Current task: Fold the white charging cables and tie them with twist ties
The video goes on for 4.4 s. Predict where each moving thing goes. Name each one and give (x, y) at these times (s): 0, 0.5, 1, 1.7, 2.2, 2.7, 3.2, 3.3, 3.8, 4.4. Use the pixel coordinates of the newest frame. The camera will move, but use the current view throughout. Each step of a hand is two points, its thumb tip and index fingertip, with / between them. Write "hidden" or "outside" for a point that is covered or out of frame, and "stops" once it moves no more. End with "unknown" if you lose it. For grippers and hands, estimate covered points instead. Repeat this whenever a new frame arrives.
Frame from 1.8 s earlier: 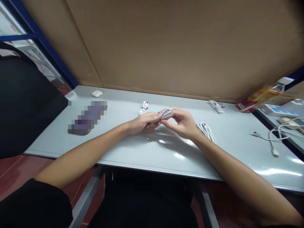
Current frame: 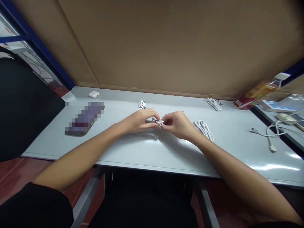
white charging cable: (159, 122) (162, 120) (162, 120) (156, 119) (153, 115) (152, 113) (152, 113) stops
black twist tie: hidden hidden hidden (157, 119) (154, 115) (153, 113) (154, 114) stops
left hand: (159, 125)/(160, 124) (162, 122)/(159, 124) (163, 121)/(158, 123) (162, 112)/(158, 112) (157, 106)/(158, 108) (156, 104)/(157, 105) (156, 105)/(157, 105) (157, 105)/(157, 106) (158, 106)/(158, 106) (158, 107)/(160, 109)
right hand: (162, 126)/(166, 131) (158, 128)/(163, 132) (160, 128)/(166, 129) (159, 123)/(160, 128) (158, 117)/(156, 120) (158, 116)/(159, 118) (159, 116)/(160, 120) (159, 116)/(160, 120) (159, 117)/(163, 120) (159, 114)/(157, 119)

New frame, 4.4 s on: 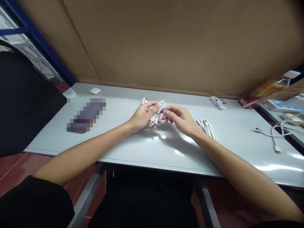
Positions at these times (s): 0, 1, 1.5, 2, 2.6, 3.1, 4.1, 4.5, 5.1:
white charging cable: (157, 113) (161, 111) (159, 112) (160, 113) (155, 108) (152, 106) stops
white charging cable: (208, 129) (208, 129) (208, 129) (208, 129) (208, 129) (208, 129) (171, 131) (170, 132) (168, 128)
black twist tie: (159, 113) (162, 111) (161, 113) (161, 114) (156, 108) (154, 107) (151, 106) stops
left hand: (162, 105)/(164, 107) (162, 113)/(158, 123) (161, 115)/(156, 123) (159, 122)/(160, 115) (152, 114)/(149, 118) (152, 112)/(151, 111) (166, 133)/(164, 133) (165, 131)/(163, 132) (164, 124)/(160, 126)
right hand: (162, 112)/(161, 117) (167, 112)/(165, 117) (165, 114)/(164, 118) (166, 115)/(165, 118) (188, 102)/(188, 104) (205, 109)/(207, 110) (173, 126)/(170, 122) (172, 131)/(168, 125) (174, 127)/(175, 122)

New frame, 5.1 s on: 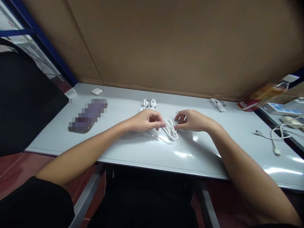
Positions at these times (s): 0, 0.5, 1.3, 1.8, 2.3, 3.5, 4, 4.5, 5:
white charging cable: (170, 129) (167, 124) (166, 129) (165, 127) (160, 127) (160, 125) (163, 120) (160, 131) (161, 123)
left hand: (166, 125)/(162, 127) (158, 103)/(156, 112) (162, 133)/(163, 131) (156, 127)/(164, 124) (165, 121)/(163, 124) (160, 110)/(157, 102) (140, 103)/(143, 102) (147, 124)/(146, 122) (163, 126)/(161, 126)
right hand: (174, 128)/(176, 123) (177, 117)/(177, 110) (174, 108)/(171, 101) (190, 102)/(190, 105) (167, 124)/(166, 121) (173, 124)/(171, 120) (196, 108)/(190, 101) (187, 126)/(187, 122) (164, 125)/(170, 124)

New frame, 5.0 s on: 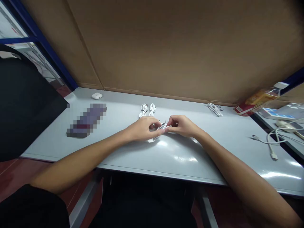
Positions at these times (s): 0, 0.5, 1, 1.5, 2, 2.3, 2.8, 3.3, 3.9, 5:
white charging cable: (161, 128) (161, 129) (162, 126) (162, 133) (165, 128) (159, 118) (159, 118) (158, 117) (165, 124) (166, 120)
black twist tie: (179, 118) (179, 118) (179, 118) (179, 118) (179, 118) (183, 116) (170, 108) (157, 121) hidden hidden
left hand: (163, 132)/(161, 131) (156, 133)/(160, 131) (157, 130)/(156, 130) (164, 139)/(164, 142) (164, 130)/(159, 133) (160, 121)/(152, 127) unknown
right hand: (163, 130)/(169, 129) (163, 133)/(163, 128) (165, 126)/(163, 126) (163, 125)/(167, 132) (167, 114)/(173, 129) (185, 116)/(187, 115) (175, 112)/(176, 115) (159, 123)/(162, 126) (160, 131)/(160, 121) (164, 121)/(164, 114)

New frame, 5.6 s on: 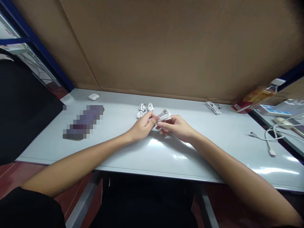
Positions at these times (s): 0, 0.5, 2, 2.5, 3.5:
white charging cable: (160, 118) (158, 116) (155, 119) (153, 126) (159, 119)
left hand: (159, 116)/(155, 123) (158, 114)/(154, 124) (161, 123)/(162, 117) (160, 121)/(160, 120) (157, 121)/(162, 134)
right hand: (157, 124)/(157, 127) (157, 122)/(159, 128) (162, 122)/(164, 131) (160, 126)/(162, 134) (165, 121)/(164, 125)

